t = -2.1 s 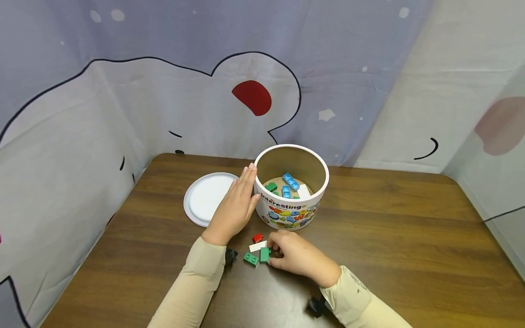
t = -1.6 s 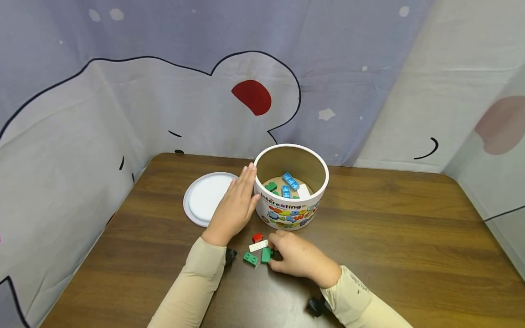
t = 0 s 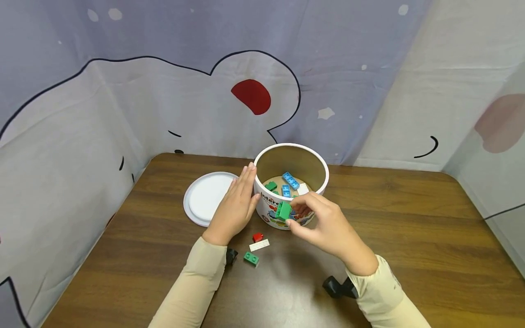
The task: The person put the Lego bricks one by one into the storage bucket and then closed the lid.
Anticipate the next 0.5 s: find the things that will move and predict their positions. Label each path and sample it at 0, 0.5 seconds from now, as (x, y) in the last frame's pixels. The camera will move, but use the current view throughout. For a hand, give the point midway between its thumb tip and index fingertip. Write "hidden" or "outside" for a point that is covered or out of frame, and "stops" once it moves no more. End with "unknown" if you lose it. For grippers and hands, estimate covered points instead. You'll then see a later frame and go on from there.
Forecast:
green Lego brick: (284, 211) (290, 176)
right hand: (287, 213) (293, 181)

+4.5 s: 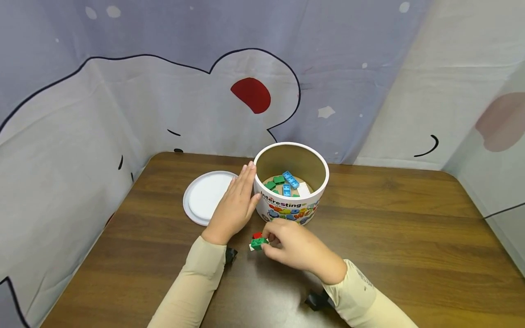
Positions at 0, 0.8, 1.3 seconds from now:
green Lego brick: (259, 242) (278, 203) (291, 166)
right hand: (262, 243) (283, 204) (293, 170)

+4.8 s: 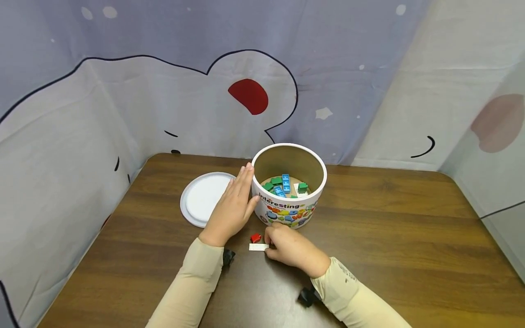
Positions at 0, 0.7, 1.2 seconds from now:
flat white Lego brick: (258, 247) (262, 240) (268, 227)
right hand: (266, 246) (271, 240) (277, 228)

